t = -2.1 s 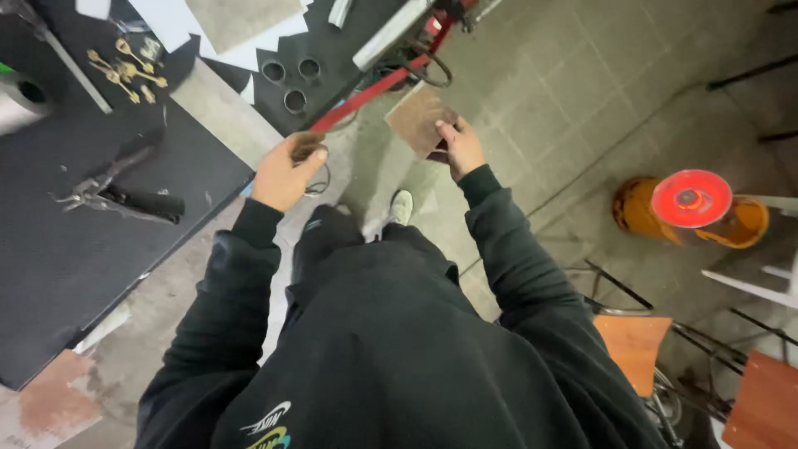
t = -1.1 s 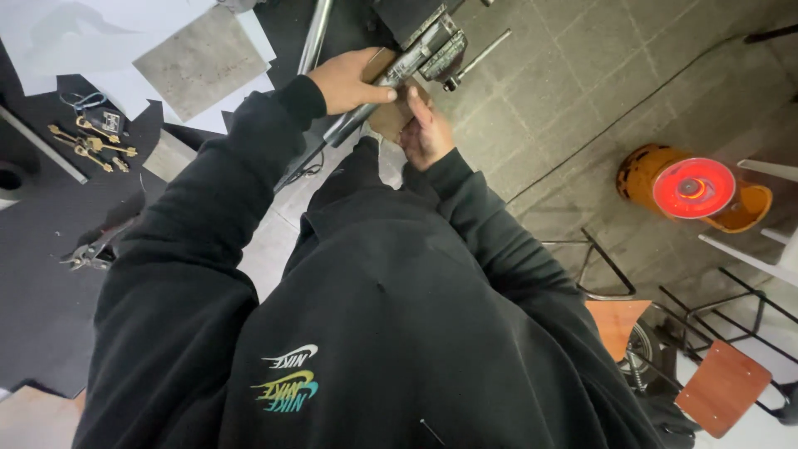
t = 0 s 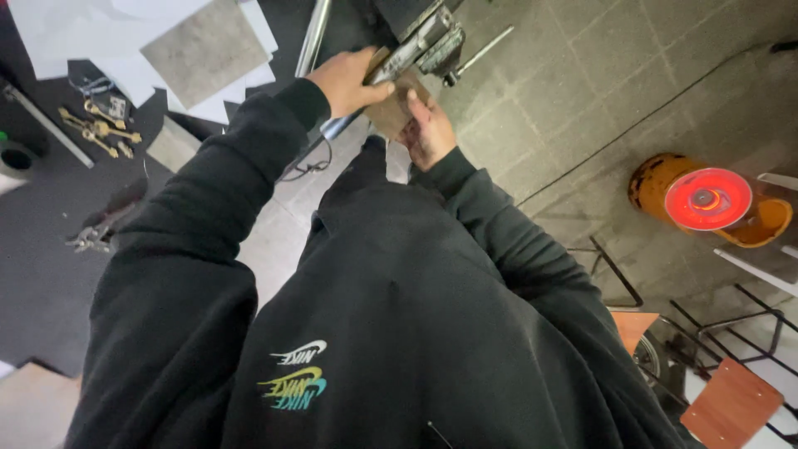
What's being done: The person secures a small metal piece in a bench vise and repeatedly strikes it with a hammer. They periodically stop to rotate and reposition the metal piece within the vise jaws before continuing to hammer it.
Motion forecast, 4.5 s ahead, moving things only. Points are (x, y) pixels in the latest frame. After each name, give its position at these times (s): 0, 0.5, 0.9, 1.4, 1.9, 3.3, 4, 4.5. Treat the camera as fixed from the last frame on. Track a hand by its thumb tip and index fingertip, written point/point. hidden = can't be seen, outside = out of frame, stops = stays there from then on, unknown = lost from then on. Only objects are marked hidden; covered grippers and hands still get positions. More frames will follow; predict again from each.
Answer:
small rusty metal sheet: (397, 99) (395, 104) (396, 102) (392, 109) (371, 91) (391, 80) (386, 61) (390, 61)
left hand: (391, 90)/(378, 60) (396, 87)/(388, 68) (398, 82)/(388, 67) (392, 87)/(392, 74) (398, 58)/(415, 63) (395, 89)/(406, 47) (393, 74)/(389, 49) (390, 80)/(397, 44)
right hand: (413, 90)/(399, 84) (411, 94)/(399, 86) (409, 110)/(401, 85) (405, 114)/(400, 101) (418, 82)/(396, 73) (410, 62)/(388, 49) (403, 48)/(376, 51) (395, 66)/(381, 70)

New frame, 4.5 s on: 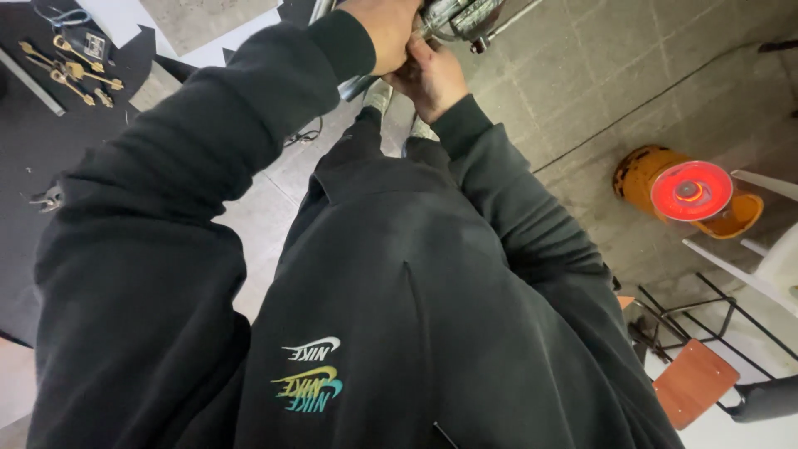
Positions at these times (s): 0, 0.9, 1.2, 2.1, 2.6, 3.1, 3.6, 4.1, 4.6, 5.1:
small rusty metal sheet: (411, 26) (420, 28) (420, 57) (395, 43) (375, 29) (379, 36) (389, 30) (389, 32) (396, 38) (398, 31)
left hand: (407, 48)/(420, 8) (415, 54)/outside (424, 77)/(418, 13) (397, 76)/(371, 19) unknown
right hand: (414, 33)/(397, 35) (430, 64)/(429, 40) (557, 7)/outside (415, 61)/outside (400, 47)/outside (394, 57)/outside (400, 51)/(385, 3) (408, 55)/(389, 8) (407, 53)/(398, 17) (413, 52)/(410, 22)

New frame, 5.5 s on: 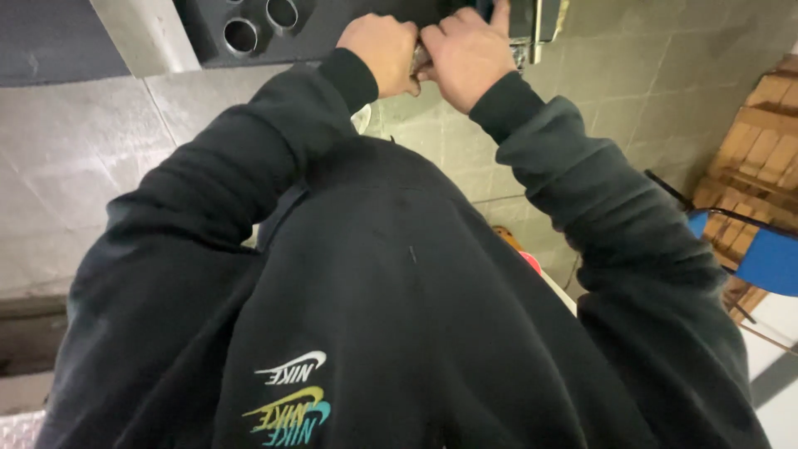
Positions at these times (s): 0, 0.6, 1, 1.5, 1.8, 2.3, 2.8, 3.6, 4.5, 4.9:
small rusty metal sheet: (419, 57) (403, 52) (397, 33) (404, 41) (437, 54) (417, 50) (457, 92) (439, 75) (465, 84) (467, 85)
black-headed hammer: (537, 27) (537, 27) outside outside outside (613, 76) (607, 126) (594, 132) (545, 107) (581, 139)
left hand: (414, 90)/(401, 51) (386, 62)/(406, 15) (381, 55)/outside (374, 55)/outside (435, 10)/(446, 10) (446, 27)/(453, 33) (463, 58)/(467, 64) (454, 53)/(451, 47) (489, 55)/(478, 68) (486, 59)/(487, 55)
right hand: (421, 72)/(434, 47) outside outside (560, 15)/outside (603, 44)/(592, 40) (596, 125)/(592, 114) (584, 167)/(581, 156) (548, 183)/(564, 163) (516, 157)/(522, 145) (536, 177)/(542, 157)

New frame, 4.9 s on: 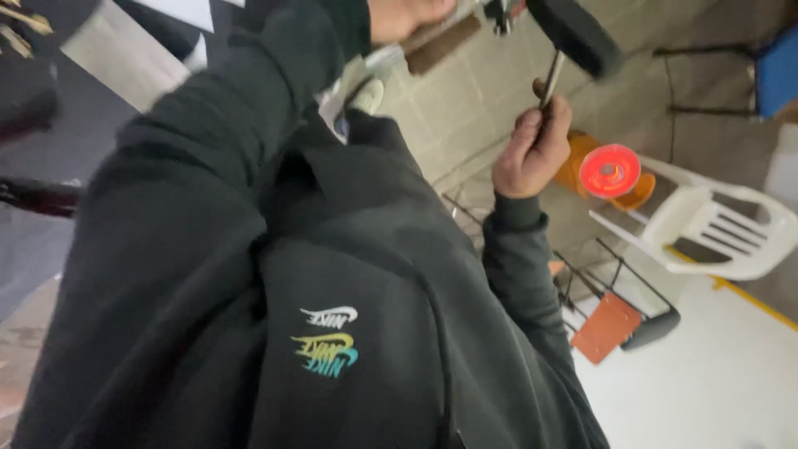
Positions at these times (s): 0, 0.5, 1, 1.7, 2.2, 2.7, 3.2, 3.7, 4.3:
small rusty metal sheet: (443, 41) (455, 32) (443, 37) (461, 32) (451, 39) (447, 52) (453, 51) (461, 54) (441, 50)
black-headed hammer: (564, 52) (558, 63) (523, 63) (509, 76) (468, 75) (451, 91) (472, 99) (492, 122) (466, 90)
left hand: (448, 6)/outside (452, 21)/outside (461, 27)/(471, 11) (467, 7)/(463, 12) (471, 21)/(479, 6) (468, 25)/(469, 16) (470, 5)/outside (461, 17)/(476, 8) (464, 3)/(471, 16)
right hand: (537, 112)/(539, 86) (529, 117)/(534, 94) (507, 122)/(516, 94) (495, 134)/(504, 105) (476, 127)/(484, 106) (466, 143)/(471, 119) (476, 151)/(484, 130) (484, 159)/(490, 139) (478, 139)/(484, 116)

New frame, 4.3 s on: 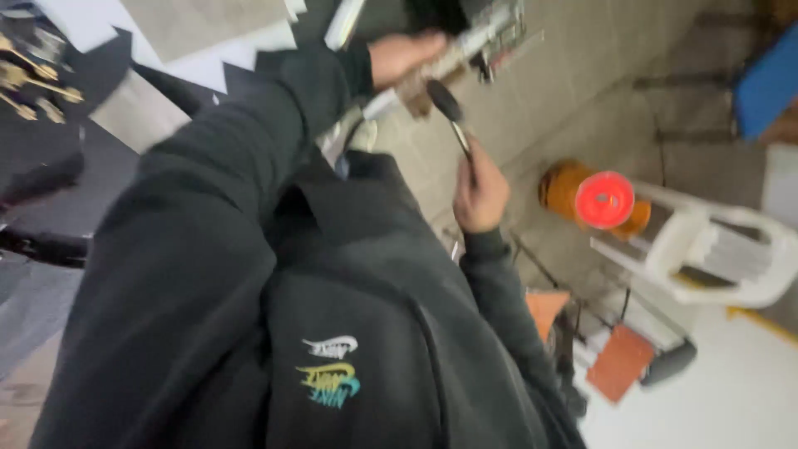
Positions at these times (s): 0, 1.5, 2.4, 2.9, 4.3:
small rusty metal sheet: (428, 80) (425, 75) (415, 78) (423, 82) (444, 48)
black-headed hammer: (451, 115) (465, 100) (466, 94) (479, 102) (486, 107)
left hand: (445, 38)/(454, 49) (435, 49)/(447, 83) (427, 43)/(439, 82) (432, 23)/(450, 59) (436, 37)/(453, 57)
right hand: (466, 160)/(470, 138) (477, 142)/(483, 125) (477, 145)/(484, 124) (482, 152)/(489, 133) (480, 147)/(484, 126)

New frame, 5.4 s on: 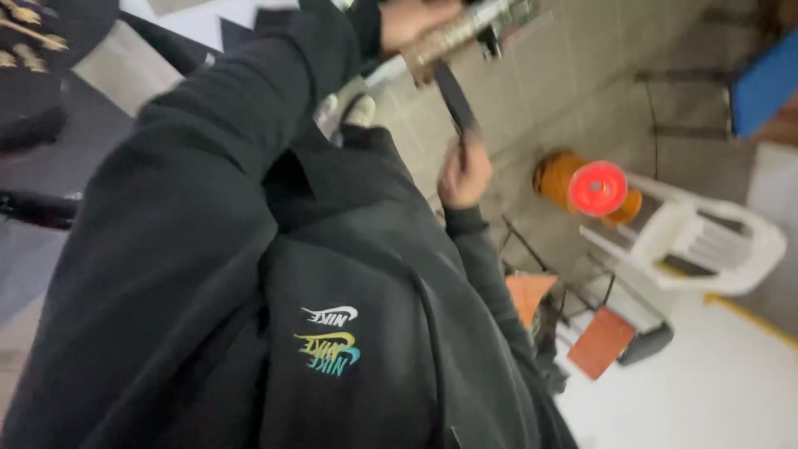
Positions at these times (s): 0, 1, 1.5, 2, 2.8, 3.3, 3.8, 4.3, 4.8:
small rusty metal sheet: (436, 47) (426, 68) (433, 62) (428, 56) (433, 59) (415, 62) (406, 78) (422, 68) (413, 64)
black-headed hammer: (458, 110) (432, 118) (464, 121) (445, 104) (488, 100) (458, 97) (467, 99) (492, 98) (466, 96)
left hand: (445, 29)/(457, 44) (436, 20)/(449, 27) (440, 27)/(450, 30) (434, 37)/(441, 40) (436, 40)/(448, 39) (432, 42)/(440, 51) (419, 24)/(431, 26) (424, 51)/(432, 54) (429, 36)/(442, 35)
right hand: (457, 149)/(458, 147) (446, 157)/(452, 142) (465, 151)/(465, 135) (452, 137)/(459, 123) (478, 138)/(488, 119) (461, 129)/(466, 122) (467, 141)/(472, 125) (480, 134)/(492, 114) (463, 140)/(467, 126)

